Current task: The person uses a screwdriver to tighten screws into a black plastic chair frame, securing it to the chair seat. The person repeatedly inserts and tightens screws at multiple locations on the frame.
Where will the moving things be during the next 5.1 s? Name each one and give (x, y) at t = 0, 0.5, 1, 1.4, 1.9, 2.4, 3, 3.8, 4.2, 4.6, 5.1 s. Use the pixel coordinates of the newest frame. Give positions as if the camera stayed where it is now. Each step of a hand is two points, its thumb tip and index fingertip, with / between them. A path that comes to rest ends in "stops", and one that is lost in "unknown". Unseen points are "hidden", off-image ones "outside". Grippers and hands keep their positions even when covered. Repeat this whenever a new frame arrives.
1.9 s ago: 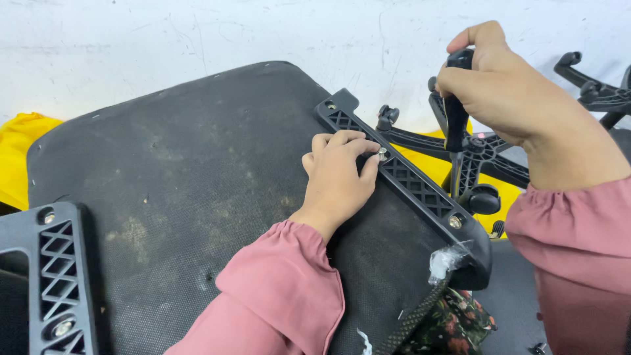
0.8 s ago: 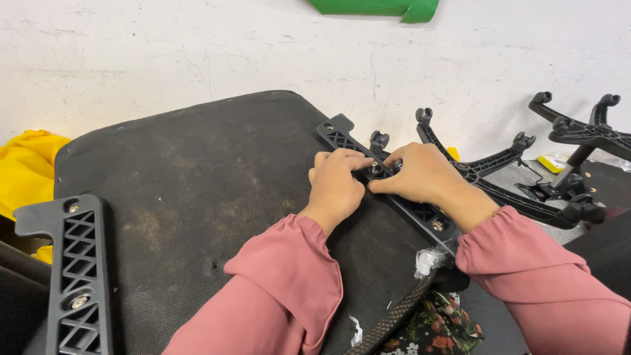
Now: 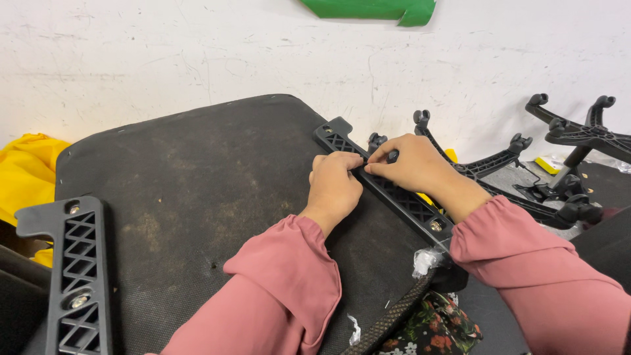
black-handled screwdriver: (391, 156) (395, 157) (394, 158) (394, 156) (428, 98) (402, 95) (402, 98) (401, 97) (391, 95) (383, 98) (380, 99)
left hand: (348, 174)/(362, 162) (350, 176)/(365, 165) (355, 178)/(365, 164) (357, 178)/(368, 167) (348, 182)/(368, 168) (350, 182)/(368, 170) (350, 183)/(368, 171) (350, 183)/(368, 171) (348, 189)/(368, 171) (351, 192)/(368, 171) (351, 193)/(368, 171)
right hand: (370, 171)/(375, 164) (372, 171)/(370, 165) (374, 172)/(374, 167) (369, 176)/(375, 161) (428, 51)/(441, 17) (403, 52)/(422, 27) (399, 61)/(411, 36) (393, 60)/(404, 35) (394, 45)/(392, 18) (365, 59)/(366, 17) (365, 56)/(367, 28)

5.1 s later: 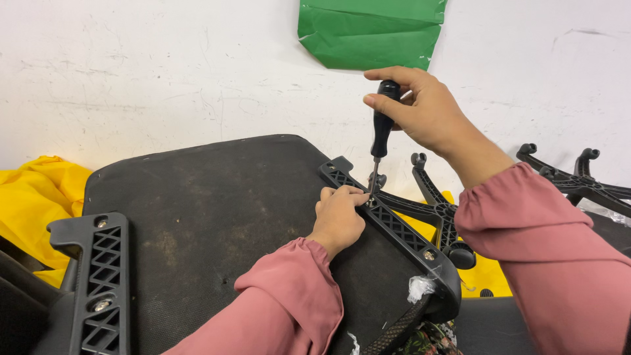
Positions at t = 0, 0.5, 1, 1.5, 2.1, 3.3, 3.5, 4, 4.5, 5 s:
left hand: (352, 219)/(368, 200) (353, 217)/(369, 197) (357, 206)/(372, 184) (364, 206)/(373, 181) (348, 209)/(372, 180) (354, 202)/(371, 176) (352, 199)/(373, 177) (352, 202)/(374, 176) (352, 204)/(374, 175) (354, 207)/(375, 177)
right hand: (369, 102)/(371, 79) (369, 94)/(365, 79) (374, 94)/(369, 77) (389, 89)/(390, 54) (380, 94)/(374, 69) (377, 95)/(370, 68) (371, 107)/(362, 81) (357, 113)/(366, 84) (364, 94)/(360, 80) (357, 88)/(347, 71)

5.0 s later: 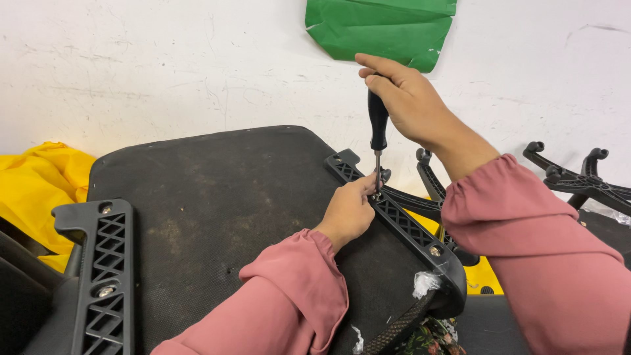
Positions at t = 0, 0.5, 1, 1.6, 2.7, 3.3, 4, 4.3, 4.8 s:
black-handled screwdriver: (379, 131) (389, 130) (392, 130) (390, 132) (397, 129) stops
left hand: (358, 202)/(380, 172) (361, 202)/(379, 175) (360, 205)/(378, 177) (357, 208)/(382, 162) (376, 199)/(378, 168) (383, 154)/(374, 145) (387, 156)/(388, 156) (387, 154)/(391, 158) (386, 156)/(393, 159)
right hand: (366, 80)/(355, 63) (390, 79)/(381, 60) (398, 78)/(394, 61) (396, 79)/(387, 69) (396, 77)/(399, 61) (411, 78)/(397, 66) (411, 92)/(410, 70) (398, 115)/(394, 98) (383, 119)/(385, 114)

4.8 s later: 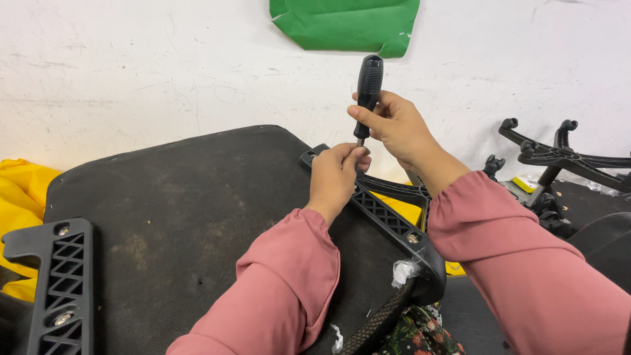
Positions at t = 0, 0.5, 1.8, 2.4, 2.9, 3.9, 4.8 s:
left hand: (359, 148)/(367, 151) (357, 148)/(366, 152) (356, 151)/(366, 161) (356, 154)/(367, 163) (352, 154)/(362, 162) (356, 158)/(365, 168) (356, 159)/(364, 170)
right hand: (352, 110)/(355, 104) (354, 115)/(348, 111) (354, 130)/(360, 111) (353, 128)/(367, 109) (359, 125)/(369, 86) (362, 119)/(354, 108) (356, 118)/(362, 99)

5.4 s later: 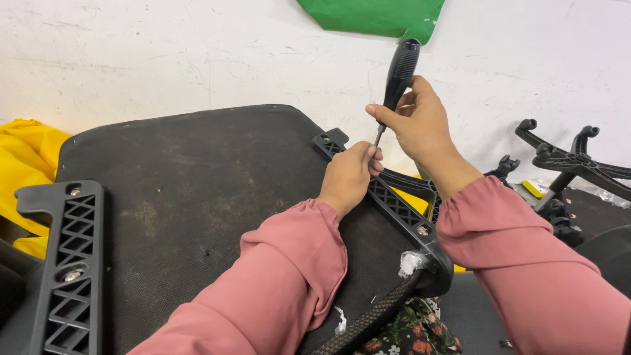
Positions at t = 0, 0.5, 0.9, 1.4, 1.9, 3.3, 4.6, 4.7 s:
left hand: (370, 148)/(379, 160) (372, 149)/(380, 161) (370, 148)/(380, 158) (369, 148)/(379, 160) (370, 148)/(380, 161) (376, 154)/(380, 159) (374, 155)/(382, 149) (374, 154)/(385, 149)
right hand: (372, 111)/(393, 84) (388, 100)/(404, 66) (388, 96)/(395, 68) (374, 101)/(385, 82) (386, 104)/(387, 80) (383, 87)/(386, 67) (369, 93)/(394, 51) (370, 97)/(405, 39)

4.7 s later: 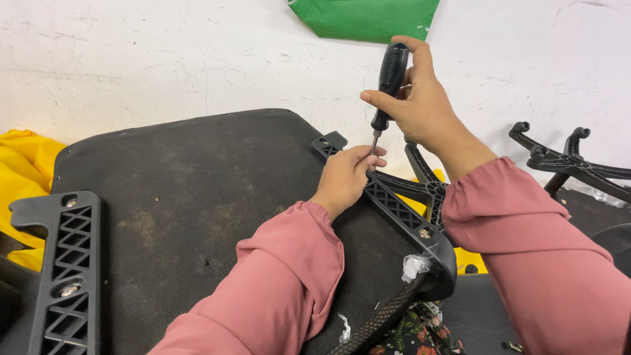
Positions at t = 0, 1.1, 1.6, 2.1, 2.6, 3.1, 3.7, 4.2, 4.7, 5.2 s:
left hand: (373, 156)/(384, 151) (372, 158)/(383, 157) (370, 158)/(381, 158) (370, 158)/(381, 160) (369, 159)/(380, 160) (369, 158)/(378, 161) (374, 163)/(381, 160) (371, 163)/(379, 164) stops
right hand: (368, 100)/(402, 42) (383, 85)/(402, 32) (386, 84)/(415, 24) (401, 70)/(409, 31) (406, 62)/(413, 32) (412, 61)/(416, 29) (403, 60)/(405, 31) (398, 60)/(399, 31) (386, 66)/(399, 36) (390, 73)/(402, 37)

